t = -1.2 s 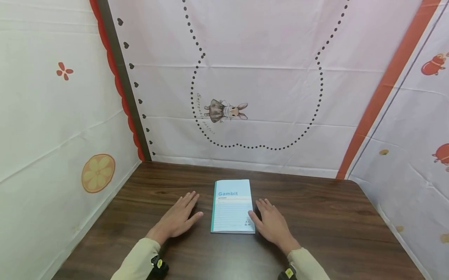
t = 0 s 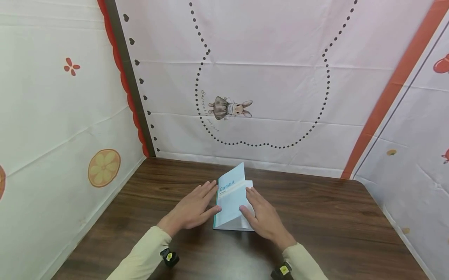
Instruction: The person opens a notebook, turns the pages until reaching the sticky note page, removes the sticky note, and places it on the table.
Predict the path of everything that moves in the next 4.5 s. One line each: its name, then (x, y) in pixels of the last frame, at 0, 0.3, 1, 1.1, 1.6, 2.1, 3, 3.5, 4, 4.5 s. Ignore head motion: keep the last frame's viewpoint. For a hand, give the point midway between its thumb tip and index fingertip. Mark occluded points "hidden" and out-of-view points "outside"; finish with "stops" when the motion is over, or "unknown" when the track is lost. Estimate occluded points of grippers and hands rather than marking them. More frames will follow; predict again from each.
light blue notebook: (233, 202) (234, 201) (235, 197) (235, 199) (225, 200) (218, 201) (216, 203) (216, 203) (217, 203) (219, 197)
left hand: (216, 198) (228, 197) (237, 203) (232, 202) (205, 202) (186, 210) (185, 216) (185, 216) (194, 210) (236, 215)
right hand: (240, 200) (234, 204) (226, 208) (229, 210) (243, 216) stops

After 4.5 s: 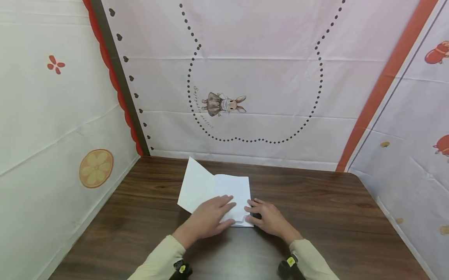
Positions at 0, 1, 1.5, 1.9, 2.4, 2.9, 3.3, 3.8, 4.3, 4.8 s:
left hand: (231, 213) (239, 214) (222, 200) (200, 200) (181, 209) (182, 211) (186, 214) (186, 214) (186, 212) (202, 202)

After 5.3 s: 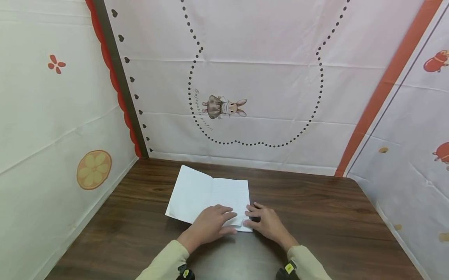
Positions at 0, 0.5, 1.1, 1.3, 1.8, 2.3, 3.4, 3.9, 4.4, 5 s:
left hand: (234, 223) (238, 224) (222, 204) (209, 200) (174, 211) (170, 219) (179, 218) (180, 217) (182, 216) (236, 224)

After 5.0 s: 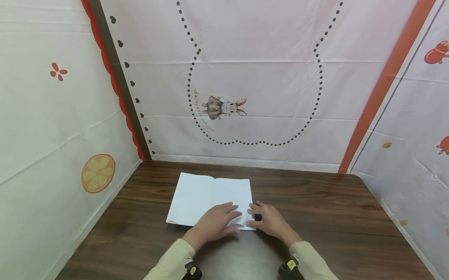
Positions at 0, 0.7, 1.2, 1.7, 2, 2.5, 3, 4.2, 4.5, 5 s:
left hand: (238, 223) (241, 221) (231, 208) (198, 200) (177, 208) (173, 222) (174, 221) (187, 219) (189, 216) (228, 214)

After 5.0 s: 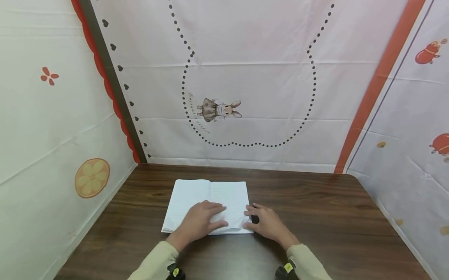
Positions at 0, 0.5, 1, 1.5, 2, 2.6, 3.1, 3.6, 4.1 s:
left hand: (223, 217) (239, 224) (230, 214) (202, 203) (173, 217) (174, 214) (182, 221) (182, 221) unknown
right hand: (240, 220) (240, 220) (241, 217) (241, 219) (241, 220) (241, 219) (240, 220) (230, 204) (221, 200)

